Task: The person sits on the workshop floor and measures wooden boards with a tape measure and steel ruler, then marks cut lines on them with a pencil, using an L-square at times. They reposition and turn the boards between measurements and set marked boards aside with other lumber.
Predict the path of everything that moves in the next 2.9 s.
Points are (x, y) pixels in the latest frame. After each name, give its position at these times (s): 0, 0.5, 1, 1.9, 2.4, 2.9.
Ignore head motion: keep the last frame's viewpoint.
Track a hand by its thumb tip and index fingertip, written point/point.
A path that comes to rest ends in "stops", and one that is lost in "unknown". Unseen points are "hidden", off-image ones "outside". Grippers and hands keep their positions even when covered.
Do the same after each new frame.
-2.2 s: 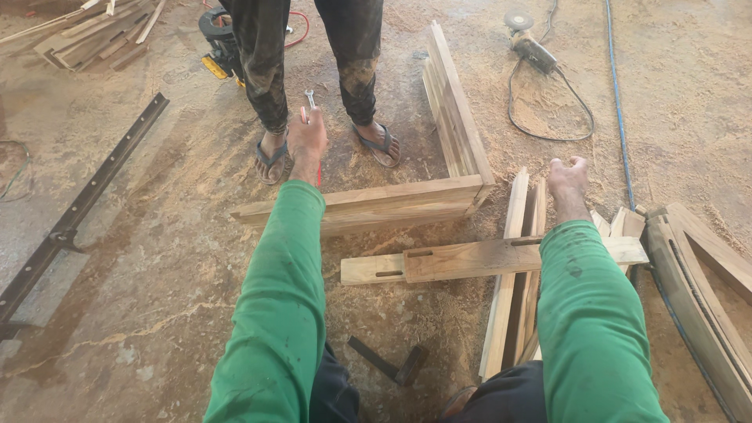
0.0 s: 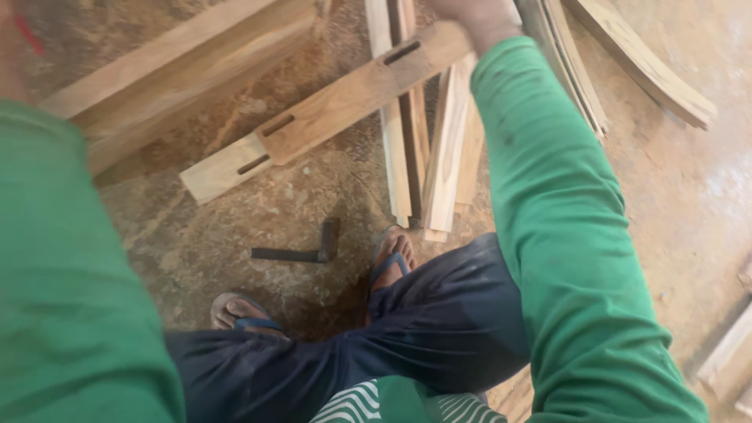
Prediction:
brown slotted wooden board: (370, 88) (388, 75) (494, 71) (489, 85) stops
blue tape measure: hidden hidden hidden (333, 123) (378, 100) (421, 80)
red pencil: hidden hidden hidden (279, 94) (208, 139) (149, 230)

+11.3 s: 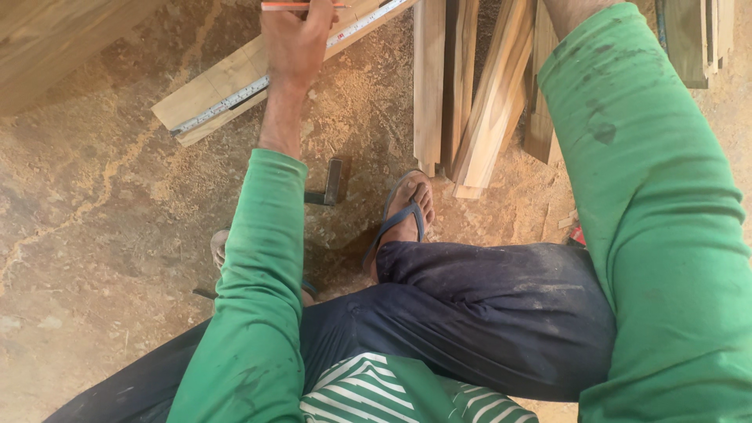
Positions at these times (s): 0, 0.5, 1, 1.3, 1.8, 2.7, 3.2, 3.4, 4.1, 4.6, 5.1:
pale slotted wooden board: (347, 18) (347, 18) (347, 18) (347, 18) (347, 18) (370, 23) (368, 29) (369, 25) (358, 14) (358, 11) (322, 24)
blue tape measure: hidden hidden outside (363, 94) (356, 99) (429, 82) (431, 74) (430, 75) (428, 74) (429, 75) hidden
red pencil: (303, 6) (297, 4) (302, 171) (233, 244) (247, 182) hidden hidden hidden hidden hidden hidden
left hand: outside outside/(329, 1) (267, 175)/(258, 179) (219, 255)/(220, 247) (244, 179)/(228, 185) (258, 168)/(221, 131) (247, 157)/(208, 118) (242, 157)/(197, 113) (237, 157)/(194, 114) (235, 153)/(203, 118) (184, 163)/(166, 140)

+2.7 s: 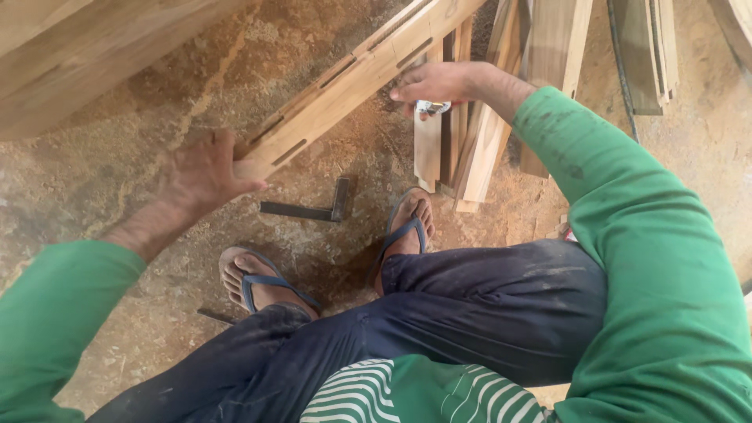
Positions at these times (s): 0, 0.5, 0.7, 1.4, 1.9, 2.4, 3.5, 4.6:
pale slotted wooden board: (388, 56) (382, 60) (381, 57) (369, 48) (368, 45) (334, 56) (244, 121) (244, 121)
blue tape measure: (430, 108) (431, 101) (430, 102) (428, 101) (428, 102) hidden (382, 147) (382, 147)
red pencil: hidden hidden hidden hidden hidden hidden (325, 215) (329, 161)
dark metal L-square: (317, 213) (317, 213) (317, 213) (317, 213) (317, 213) (317, 213) (328, 213) (296, 105)
left hand: (263, 189)/(228, 154) (251, 179)/(214, 142) (245, 179)/(204, 138) (240, 179)/(200, 139) (240, 175)/(208, 142) (189, 185)/(170, 164) (335, 220)/(322, 200) (338, 159)/(342, 162)
right hand: (394, 97)/(400, 93) (391, 89)/(398, 85) (391, 91)/(397, 89) (388, 92)/(399, 97) (389, 93)/(401, 96) (374, 128)/(381, 126) (372, 184)/(356, 180) (306, 53)/(307, 44)

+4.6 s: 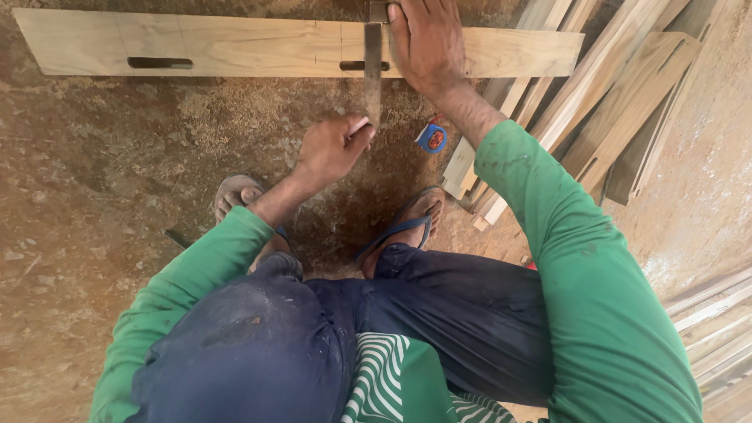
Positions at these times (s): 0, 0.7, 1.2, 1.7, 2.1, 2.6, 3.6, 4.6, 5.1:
pale slotted wooden board: (323, 48) (323, 48) (323, 48) (323, 48) (323, 48) (323, 48) (323, 48) (325, 49) (316, 87)
red pencil: (357, 126) (330, 87) (360, 55) (362, 47) (301, 120) (276, 100) (320, 35) (205, 74) (201, 109)
dark metal L-square: (372, 56) (371, 63) (372, 64) (373, 63) (347, 63) (335, 65) (333, 64) (326, 181) (326, 181)
left hand: (369, 128)/(367, 132) (339, 82)/(340, 73) (364, 75)/(360, 57) (369, 76)/(359, 64) (292, 122)/(300, 122) (276, 98)/(277, 94) (327, 62)/(320, 53) (215, 82)/(185, 20) (213, 88)/(191, 62)
right hand: (395, 9)/outside (394, 14)/(398, 18) (394, 18)/(401, 25) (397, 16)/(401, 21) (373, 17)/(375, 12) (362, 17)/(371, 18) (355, 12)/(364, 12) (399, 87)/(400, 4) (403, 113)/(412, 69)

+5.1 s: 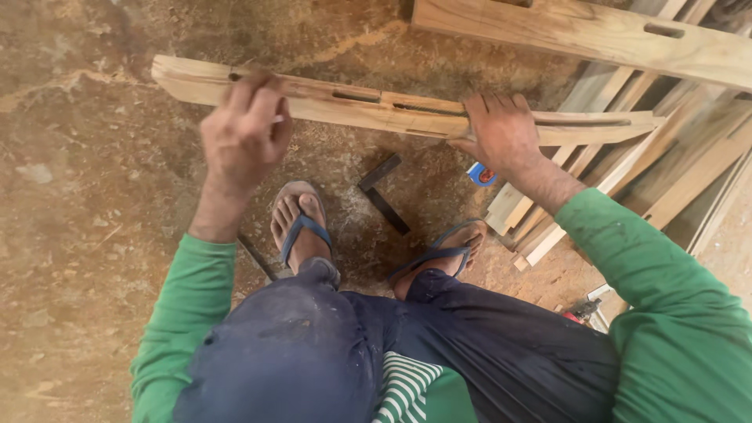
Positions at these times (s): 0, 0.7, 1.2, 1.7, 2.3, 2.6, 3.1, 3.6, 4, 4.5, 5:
pale slotted wooden board: (382, 112) (387, 102) (389, 93) (393, 95) (389, 96) (394, 95) (393, 98) (380, 95) (365, 98) (286, 118) (330, 130)
red pencil: (277, 119) (287, 116) (295, 115) (351, 105) (339, 103) (355, 105) (384, 99) (246, 102) (240, 95) (155, 134) (214, 144)
left hand: (291, 101)/(278, 78) (224, 84)/(226, 63) (292, 83)/(312, 72) (373, 91)/(374, 95) (367, 95)/(365, 102) (381, 99)/(383, 105) (413, 94)/(409, 101) (265, 86)/(280, 89) (252, 108)/(232, 56) (181, 141)/(153, 104) (237, 155)/(212, 107)
right hand: (455, 145)/(471, 106) (448, 137)/(461, 88) (438, 131)/(456, 70) (422, 129)/(441, 79) (426, 130)/(443, 81) (422, 135)/(440, 80) (417, 135)/(432, 82) (415, 132)/(429, 75) (398, 131)/(410, 76) unknown

